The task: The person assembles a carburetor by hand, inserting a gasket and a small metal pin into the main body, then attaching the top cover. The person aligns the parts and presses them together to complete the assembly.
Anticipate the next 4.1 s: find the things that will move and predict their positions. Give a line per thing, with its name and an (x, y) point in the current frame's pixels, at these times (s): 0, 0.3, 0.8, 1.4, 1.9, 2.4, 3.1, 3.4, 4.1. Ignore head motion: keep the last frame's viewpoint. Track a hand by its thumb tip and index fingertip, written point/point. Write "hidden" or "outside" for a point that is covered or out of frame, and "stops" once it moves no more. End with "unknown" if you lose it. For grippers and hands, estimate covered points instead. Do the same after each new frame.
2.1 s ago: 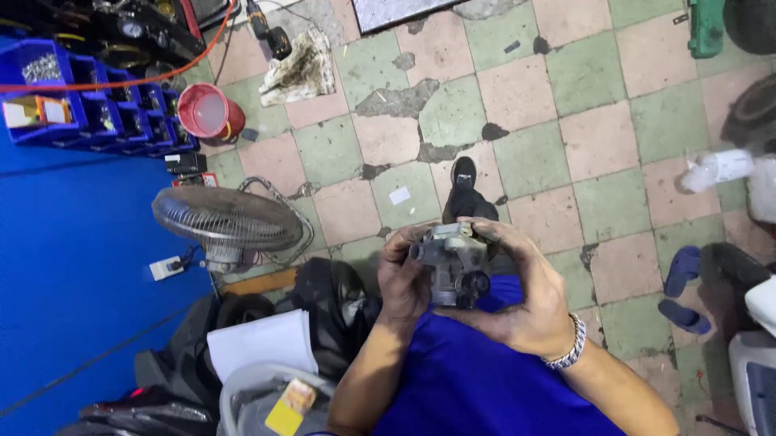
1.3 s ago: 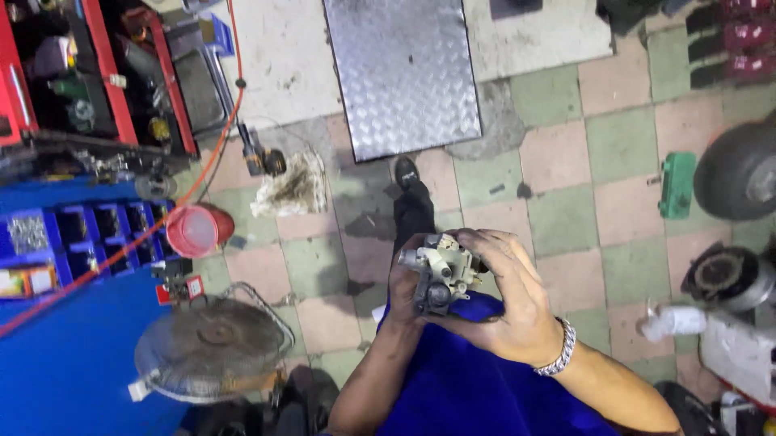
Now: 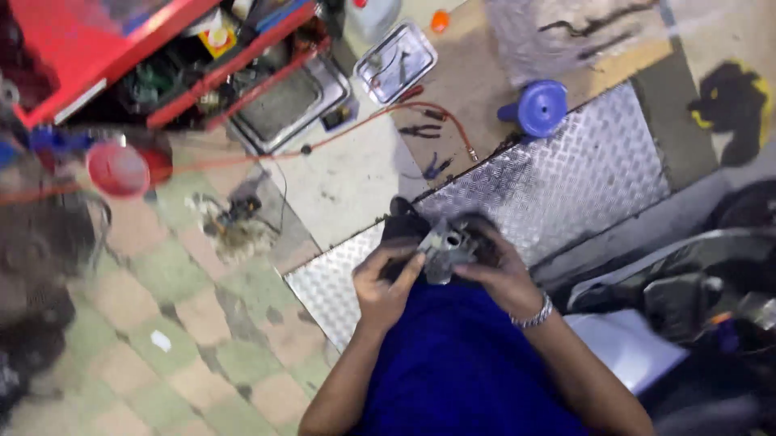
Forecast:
grey metal carburetor body: (447, 248) outside outside (399, 79) (431, 59) (479, 20) (441, 28) (418, 40) (423, 58)
orange-brown ring-shaped float (gasket): (375, 84) (375, 84) (375, 84) (375, 84) (375, 84) (375, 84) (375, 84) (375, 84) (396, 91)
left hand: (422, 252)/(415, 251) (468, 58)/(463, 55) outside (425, 73)/(405, 83) (445, 56)/(416, 60) (456, 58)/(442, 62) (408, 92)/(402, 96) (383, 88)/(374, 89) (401, 87)/(391, 91)
right hand: (452, 272)/(461, 227) (509, 66)/(481, 55) outside (412, 68)/(405, 75) (427, 54)/(420, 66) (455, 14)/(449, 28) (428, 24)/(428, 39) (416, 38)/(420, 51) (423, 66)/(426, 70)

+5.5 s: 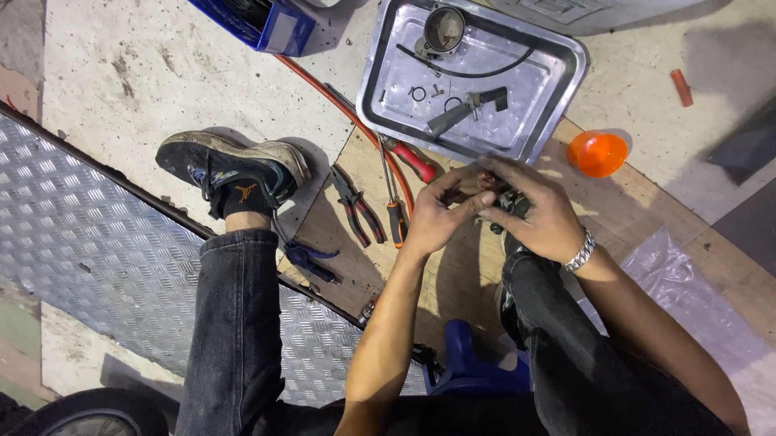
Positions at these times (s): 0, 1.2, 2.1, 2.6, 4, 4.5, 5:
orange-brown ring-shaped float (gasket): (473, 188) (517, 175) (527, 219) (527, 231) (531, 230) (528, 232) (516, 238)
left hand: (495, 198)/(484, 165) (468, 159)/(458, 158) (505, 224)/(498, 210) (510, 224)/(502, 211) (506, 227)/(499, 218) (511, 228)/(504, 217) (503, 222)/(497, 215)
right hand: (484, 209)/(483, 160) (517, 194)/(523, 168) (530, 256)/(531, 193) (539, 270)/(527, 195) (505, 248)/(533, 203) (503, 242)/(527, 209) (503, 247)/(512, 214)

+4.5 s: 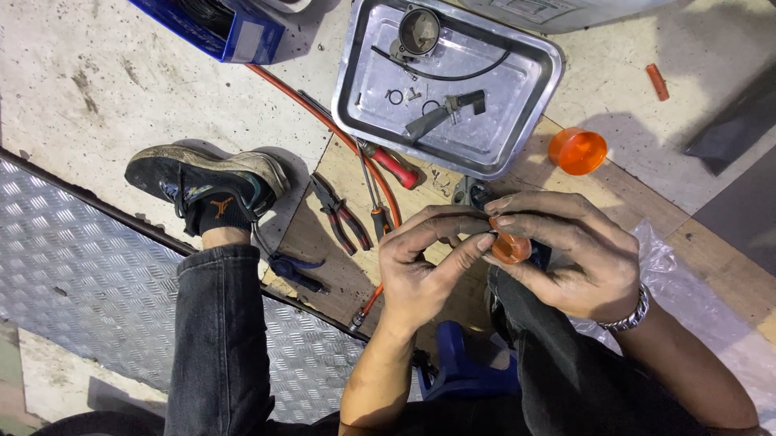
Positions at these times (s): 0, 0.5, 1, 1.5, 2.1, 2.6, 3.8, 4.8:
grey metal carburetor body: (474, 194) (474, 194) (474, 194) (474, 194) (466, 232) outside outside outside
orange-brown ring-shaped float (gasket): (509, 243) (497, 249) (479, 239) (534, 216) (545, 229) (565, 339) (510, 396) (477, 392)
small metal needle pin: hidden hidden hidden hidden hidden (547, 339) (493, 383) hidden
left hand: (491, 241)/(484, 230) (484, 233)/(478, 226) (471, 229)/(476, 213) (445, 229)/(435, 190) (465, 203)/(450, 226) (448, 320)/(435, 275) (458, 387)/(443, 340) (459, 385)/(444, 336)
right hand: (484, 255)/(507, 222) (486, 259)/(492, 226) (470, 258)/(471, 214) (517, 234)/(537, 185) (536, 251)/(545, 205) (563, 378)/(564, 304) (506, 418)/(504, 378) (485, 418)/(476, 374)

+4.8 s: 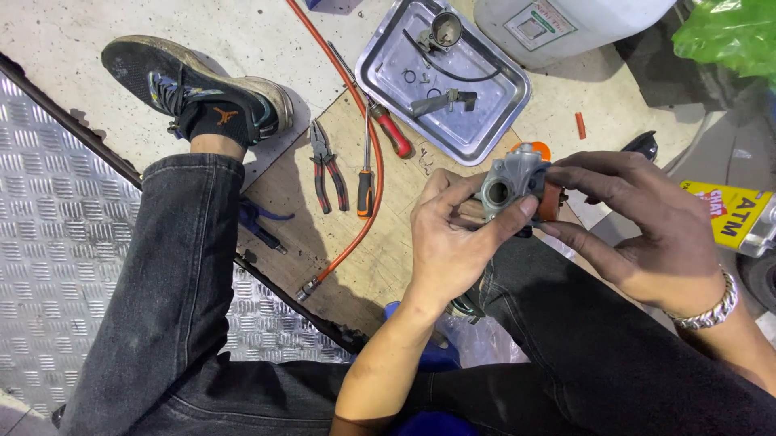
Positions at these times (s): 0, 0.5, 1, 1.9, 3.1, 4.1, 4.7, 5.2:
grey metal carburetor body: (514, 189) (536, 181) (549, 184) (498, 120) (438, 167) (461, 140) stops
orange-brown ring-shaped float (gasket): (548, 200) (551, 198) (560, 198) (492, 104) (532, 114) (545, 122) (565, 136) (552, 141)
small metal needle pin: hidden hidden hidden hidden hidden hidden (533, 142) (562, 118)
left hand: (528, 203)/(510, 177) (522, 204)/(504, 180) (521, 200)/(507, 184) (483, 158)/(475, 122) (430, 171)/(410, 166) (536, 153)/(530, 146) (533, 149)/(517, 139) (556, 124)/(543, 96)
right hand: (546, 228)/(554, 178) (544, 230)/(553, 174) (549, 233)/(566, 175) (505, 99)/(491, 106) (553, 116)/(531, 114) (559, 128)/(544, 107) (594, 134)/(562, 125) (574, 144)/(550, 120)

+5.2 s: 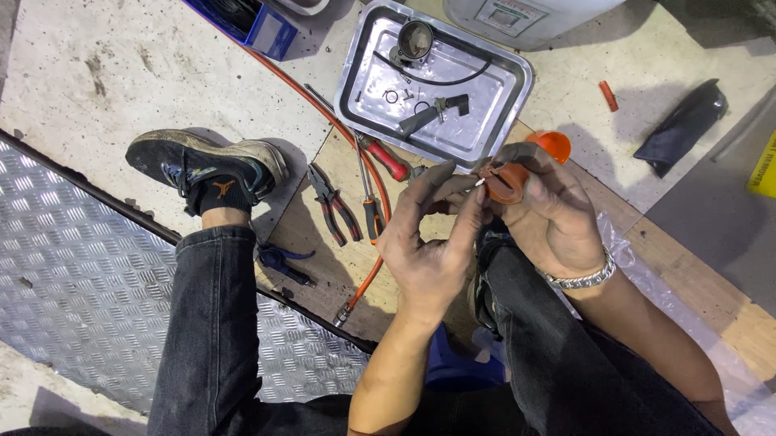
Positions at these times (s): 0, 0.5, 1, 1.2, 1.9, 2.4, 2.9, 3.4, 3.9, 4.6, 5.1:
orange-brown ring-shaped float (gasket): (506, 182) (500, 188) (490, 207) (486, 207) (466, 232) (463, 235) (458, 229) (458, 220) (460, 269) (440, 365) (423, 325)
small metal needle pin: (480, 183) (457, 198) (469, 202) hidden hidden hidden hidden hidden hidden hidden hidden
left hand: (478, 188)/(451, 166) (461, 201)/(440, 184) (467, 206)/(443, 180) (471, 206)/(446, 178) (469, 231)/(447, 184) (464, 227)/(449, 183) (459, 228)/(447, 180) (461, 271)/(450, 201) (487, 320)/(458, 251) (471, 399)/(416, 337) (454, 395)/(382, 338)
right hand: (528, 184)/(502, 156) (487, 220)/(513, 156) (476, 231)/(500, 183) (475, 234)/(489, 185) (463, 256)/(469, 210) (458, 257)/(464, 211) (455, 256)/(461, 202) (453, 246)/(471, 180) (466, 281)/(495, 208) (439, 224)/(464, 171) (447, 317)/(430, 261)

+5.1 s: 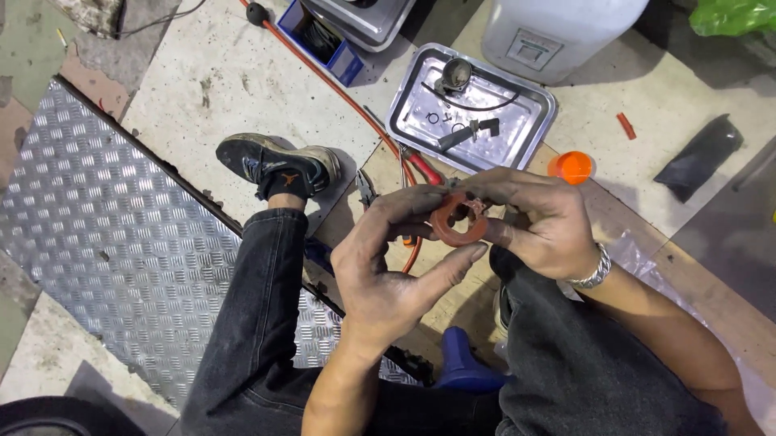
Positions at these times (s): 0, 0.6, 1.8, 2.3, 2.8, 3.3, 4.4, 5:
orange-brown ring-shaped float (gasket): (460, 219) (466, 222) (477, 223) (479, 223) (489, 230) (490, 243) stops
left hand: (481, 249)/(434, 197) (488, 248)/(438, 198) (497, 257)/(448, 204) (498, 256)/(451, 206) (504, 267)/(456, 209) (509, 279)/(457, 225) (511, 269)/(464, 228) (508, 273)/(459, 220)
right hand: (477, 232)/(466, 190) (485, 232)/(478, 204) (503, 225)/(498, 204) (502, 219)/(496, 196) (513, 231)/(499, 198) (512, 248)/(507, 219) (513, 248)/(536, 209) (516, 239)/(538, 207)

